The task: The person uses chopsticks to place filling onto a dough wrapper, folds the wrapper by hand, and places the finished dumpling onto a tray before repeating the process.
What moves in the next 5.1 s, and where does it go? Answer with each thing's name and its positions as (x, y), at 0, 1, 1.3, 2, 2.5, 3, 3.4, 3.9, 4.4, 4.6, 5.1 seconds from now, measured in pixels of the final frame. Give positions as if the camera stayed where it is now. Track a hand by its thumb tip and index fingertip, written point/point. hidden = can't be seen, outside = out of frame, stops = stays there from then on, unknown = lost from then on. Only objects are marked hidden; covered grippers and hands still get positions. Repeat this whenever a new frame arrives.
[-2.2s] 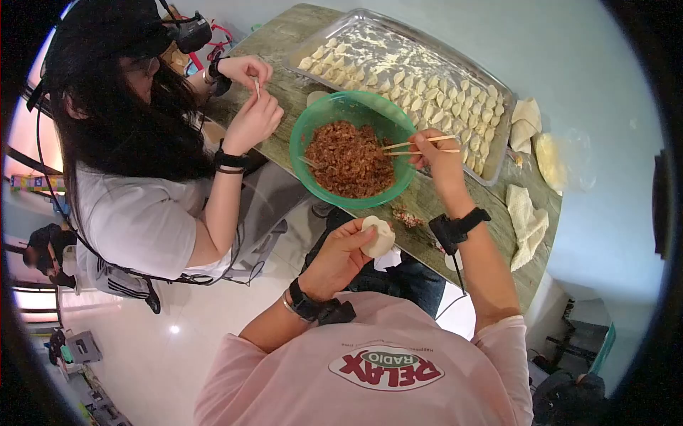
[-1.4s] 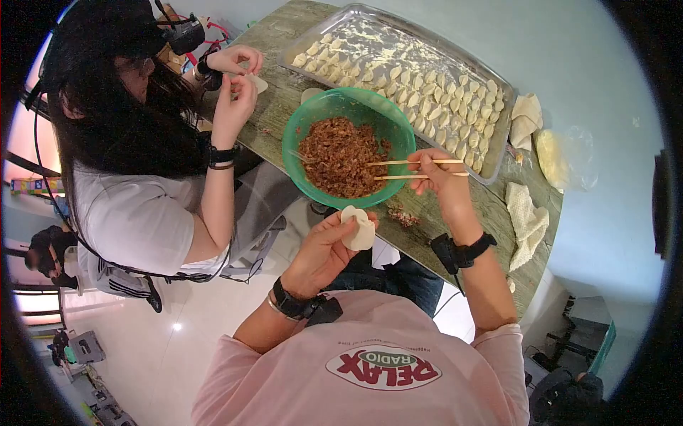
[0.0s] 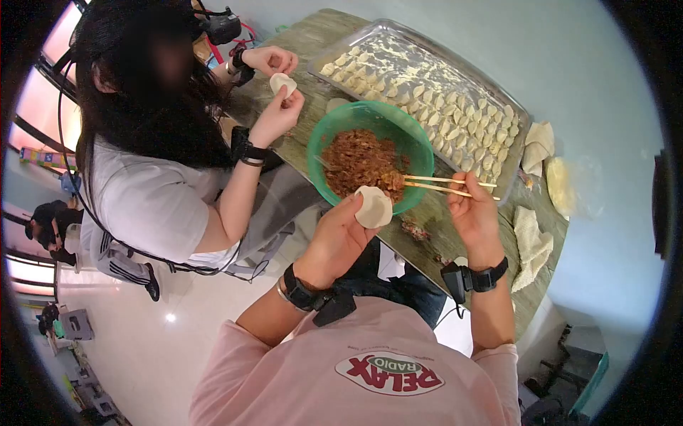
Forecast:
pair of wooden chopsticks: (446, 185) (463, 230) (465, 232) (472, 236) (474, 239) (477, 240) (468, 244) (476, 222) (431, 192) stops
round dumpling wrapper: (374, 208) (399, 220) (403, 225) (412, 235) (411, 236) (412, 236) (417, 238) (404, 233) (396, 229) (416, 234) (424, 249)
left hand: (357, 193)/(380, 190) (378, 200)/(406, 201) (384, 206)/(412, 206) (399, 217)/(424, 217) (399, 219)/(424, 220) (398, 217)/(421, 220) (400, 218)/(428, 222) (388, 215)/(412, 215) (380, 215)/(403, 209) (419, 251)/(426, 218) (425, 274)/(434, 231)
right hand: (474, 171)/(458, 176) (501, 220)/(485, 221) (500, 219)/(486, 222) (504, 222)/(489, 227) (507, 223)/(492, 232) (511, 226)/(495, 231) (502, 230)/(485, 236) (515, 213)/(500, 217) (434, 209)/(441, 196) (436, 252)/(449, 230) (436, 270)/(444, 240)

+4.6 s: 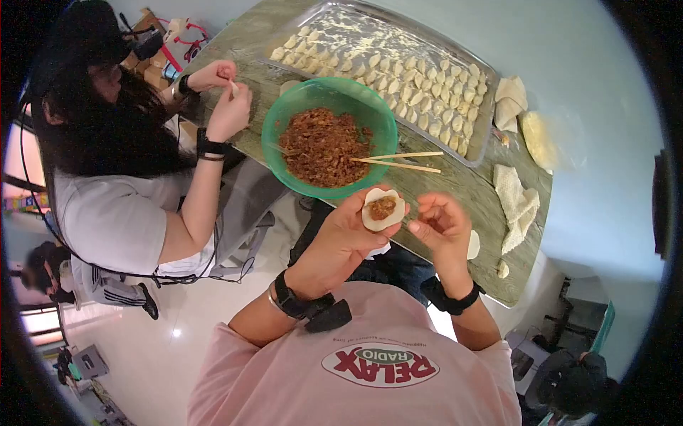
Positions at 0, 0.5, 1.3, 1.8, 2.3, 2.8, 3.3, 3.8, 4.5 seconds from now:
round dumpling wrapper: (382, 209) (396, 223) (409, 229) (415, 234) (411, 238) (413, 239) (423, 234) (423, 243) (423, 246)
left hand: (388, 227)/(392, 189) (401, 249)/(404, 203) (414, 244)/(416, 216) (412, 238)/(415, 220) (412, 243)/(415, 227) (415, 246)/(418, 228) (419, 245)/(421, 224) (411, 246)/(411, 238) (416, 247)/(415, 241)
right hand: (410, 224)/(421, 199) (412, 243)/(417, 210) (419, 239)/(427, 230) (426, 245)/(424, 226) (429, 239)/(431, 235) (429, 238)/(429, 231) (440, 235)/(434, 230) (437, 241)/(431, 235) (431, 246)/(431, 241)

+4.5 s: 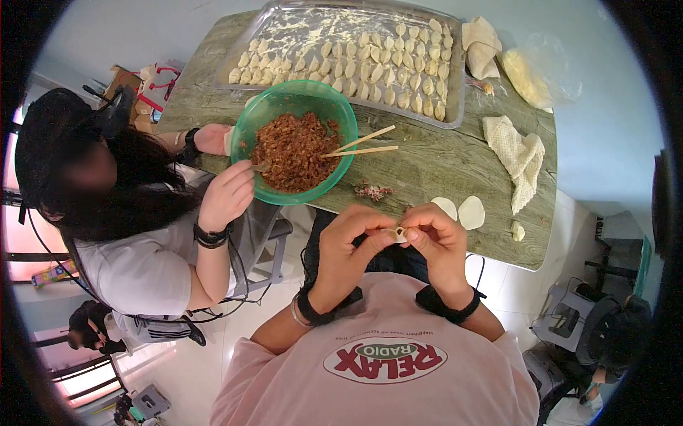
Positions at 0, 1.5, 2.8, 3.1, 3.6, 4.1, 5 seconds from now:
round dumpling wrapper: (397, 233) (388, 236) (414, 232) (418, 233) (433, 215) (490, 105) (377, 22)
left hand: (389, 236)/(386, 230) (376, 212)/(403, 203) (408, 206)/(432, 216) (414, 205)/(436, 213) (446, 226)/(449, 194) (393, 205)/(389, 170) (384, 198)/(383, 176)
right hand: (407, 232)/(406, 226) (400, 231)/(397, 222) (421, 205)/(394, 207) (425, 207)/(404, 204) (443, 225)/(422, 199) (488, 120)/(478, 96) (383, 21)/(385, 18)

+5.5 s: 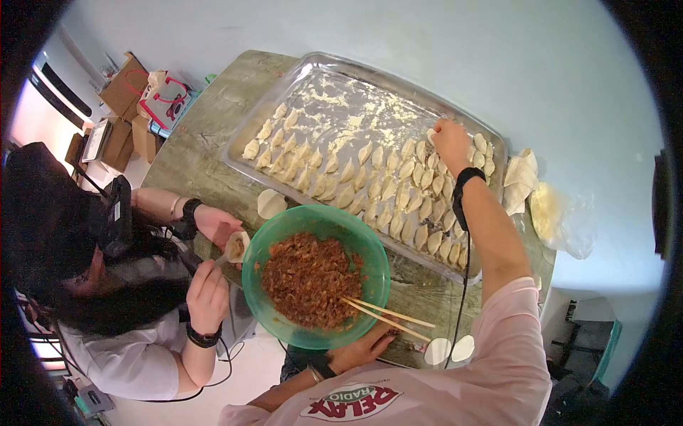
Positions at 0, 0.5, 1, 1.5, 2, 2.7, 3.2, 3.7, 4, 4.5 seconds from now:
pair of wooden chopsticks: (388, 316) (388, 316) (388, 316) (388, 316) (388, 316) (399, 307) (393, 307) (388, 313) (402, 310) (394, 400)
round dumpling wrapper: (439, 351) (439, 351) (439, 351) (434, 359) (388, 364) (340, 365) (337, 363) (339, 372) (329, 363) (348, 358)
left hand: (391, 339)/(393, 319) (390, 338)/(395, 318) (390, 338)/(394, 318) (400, 355)/(407, 343) (389, 355)/(401, 345) (333, 357)/(344, 345) (322, 347)/(339, 345) (326, 354)/(345, 352) (308, 351)/(333, 340) (313, 342)/(348, 332)
right hand: (436, 136)/(436, 134) (450, 125)/(456, 125) (450, 328)/(455, 319) (437, 350)/(443, 345) (411, 352)/(414, 340) (389, 302)/(386, 300) (381, 299)/(378, 303) (397, 301)/(382, 305) (425, 297)/(405, 299) (385, 415)/(390, 399)

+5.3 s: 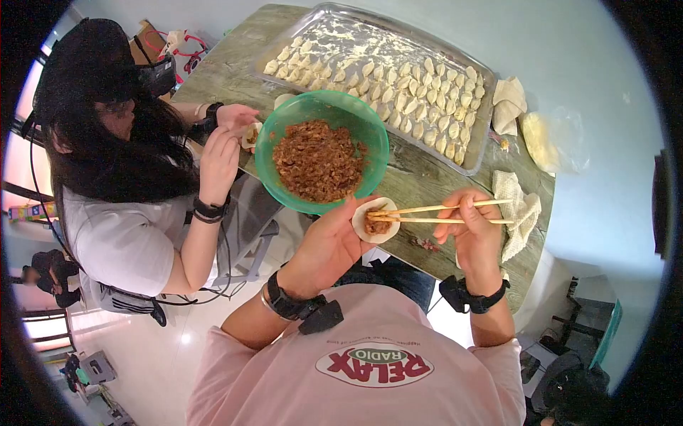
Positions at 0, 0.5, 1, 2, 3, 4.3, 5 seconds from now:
pair of wooden chopsticks: (440, 214) (442, 221) (448, 224) (375, 188) stops
round dumpling wrapper: (376, 220) (383, 231) (378, 234) (331, 230) (393, 237) (392, 248) (397, 251)
left hand: (348, 194)/(383, 200) (356, 202)/(393, 212) (357, 210)/(387, 213) (300, 215)/(324, 202) (399, 245)/(398, 216) (401, 254)/(400, 230) (399, 257)/(399, 230)
right hand: (471, 194)/(453, 203) (467, 198)/(450, 210) (479, 202)/(461, 213) (366, 195)/(370, 179) (418, 240)/(427, 224) (410, 249)/(412, 247) (413, 251)/(416, 247)

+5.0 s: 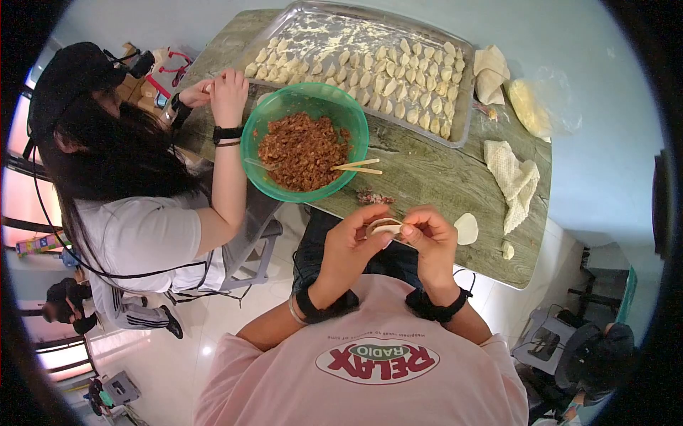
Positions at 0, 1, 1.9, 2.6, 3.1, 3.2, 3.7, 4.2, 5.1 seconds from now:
round dumpling wrapper: (385, 229) (396, 233) (397, 235) (397, 238) (396, 240) (396, 238) (401, 237) (396, 234) (396, 231)
left hand: (387, 235)/(384, 208) (382, 232)/(381, 226) (386, 235)/(386, 224) (390, 237)/(388, 229) (390, 237)/(388, 225) (392, 240)/(389, 213) (396, 220)/(417, 209) (385, 214)/(407, 213) (386, 209)/(405, 217)
right hand: (402, 228)/(405, 223) (412, 230)/(408, 226) (406, 233)/(408, 231) (403, 235)/(406, 231) (401, 234)/(404, 232) (407, 233)/(408, 230) (416, 227)/(406, 227) (409, 227)/(408, 216) (401, 205)/(380, 210)

